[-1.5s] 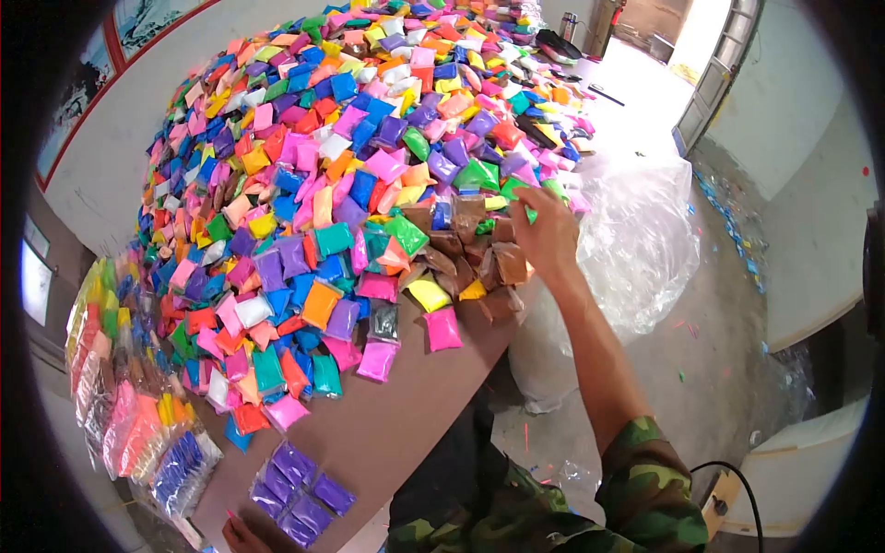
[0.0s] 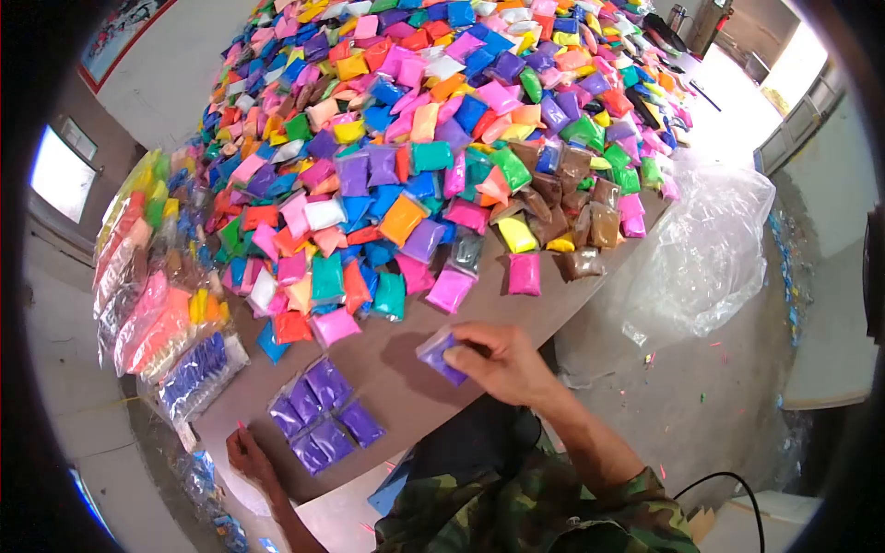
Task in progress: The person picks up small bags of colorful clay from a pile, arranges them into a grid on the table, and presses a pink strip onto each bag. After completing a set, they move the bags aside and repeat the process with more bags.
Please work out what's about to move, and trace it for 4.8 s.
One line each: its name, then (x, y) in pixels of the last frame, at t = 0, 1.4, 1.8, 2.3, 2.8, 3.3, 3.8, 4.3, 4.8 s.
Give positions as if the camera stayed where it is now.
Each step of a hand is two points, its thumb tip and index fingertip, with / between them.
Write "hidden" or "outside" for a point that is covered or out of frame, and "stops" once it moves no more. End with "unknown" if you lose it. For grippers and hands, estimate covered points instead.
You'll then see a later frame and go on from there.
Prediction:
purple clay bag: (445, 355) (433, 356) (442, 359) (430, 353) (424, 388) (435, 392) stops
small pink stick: (239, 424) (242, 423) (243, 421) (243, 422) (233, 425) (393, 403) (426, 369) (428, 362) (440, 376)
left hand: (239, 428)/(242, 431) (241, 427)/(244, 430) (241, 424)/(244, 429) (242, 425)/(243, 428) (235, 430)/(240, 431) (380, 414)/(379, 407) (416, 377)/(413, 376) (418, 370)/(412, 368) (429, 380)/(421, 378)
right hand: (452, 352)/(450, 343) (440, 400)/(436, 360) (483, 380)/(488, 339) (435, 399)/(436, 352) (431, 426)/(426, 390) (446, 427)/(437, 402) stops

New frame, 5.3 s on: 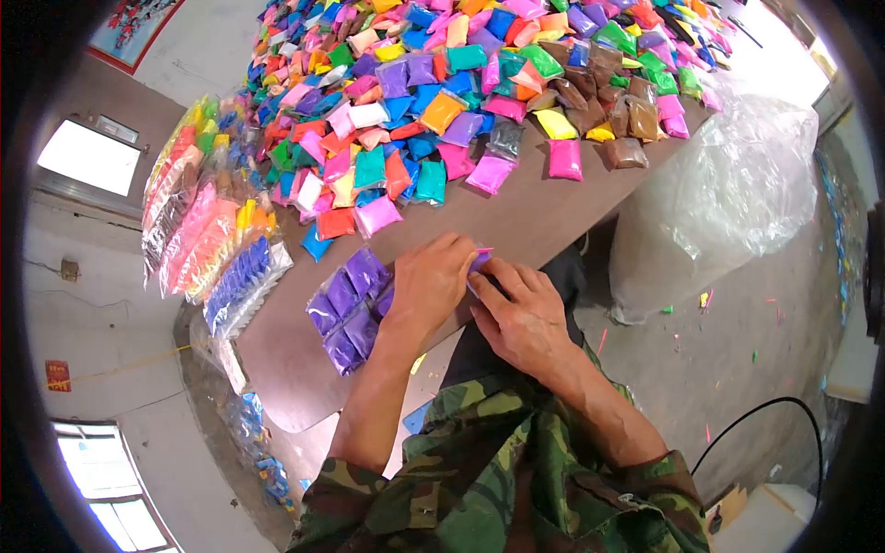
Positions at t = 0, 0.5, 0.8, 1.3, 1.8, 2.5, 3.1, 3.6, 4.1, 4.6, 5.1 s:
purple clay bag: (478, 264) (475, 267) (477, 274) (481, 278) (478, 275) (474, 279) (478, 276) (413, 306) (384, 311) stops
small pink stick: (484, 250) (449, 260) (449, 259) (451, 261) (458, 285) (454, 292) (328, 304) (282, 343) stops
left hand: (475, 255)/(466, 254) (442, 270)/(436, 270) (443, 272)/(438, 271) (446, 279)/(442, 280) (450, 294)/(445, 293) (447, 305)/(442, 306) (328, 319)/(328, 322) (283, 352)/(288, 355) stops
right hand: (482, 311)/(475, 279) (480, 314)/(476, 281) (480, 312)/(481, 278) (482, 309)/(485, 284) (482, 306)/(486, 286) (478, 316)/(483, 282) (494, 308)/(481, 287) (439, 331)/(424, 318) (413, 335)/(392, 317) (410, 361)/(390, 329) outside

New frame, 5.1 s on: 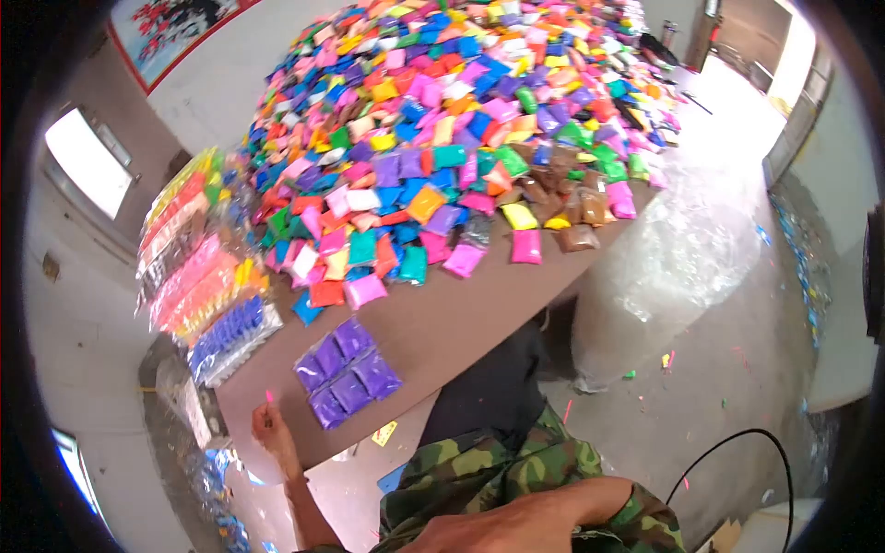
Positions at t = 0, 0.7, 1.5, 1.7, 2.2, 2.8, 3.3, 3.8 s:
right hand: outside outside (460, 368)/(448, 372) (459, 360)/(449, 361) (457, 348)/(450, 350) (466, 339)/(458, 339) (460, 347)/(452, 346) (457, 350)/(448, 349)

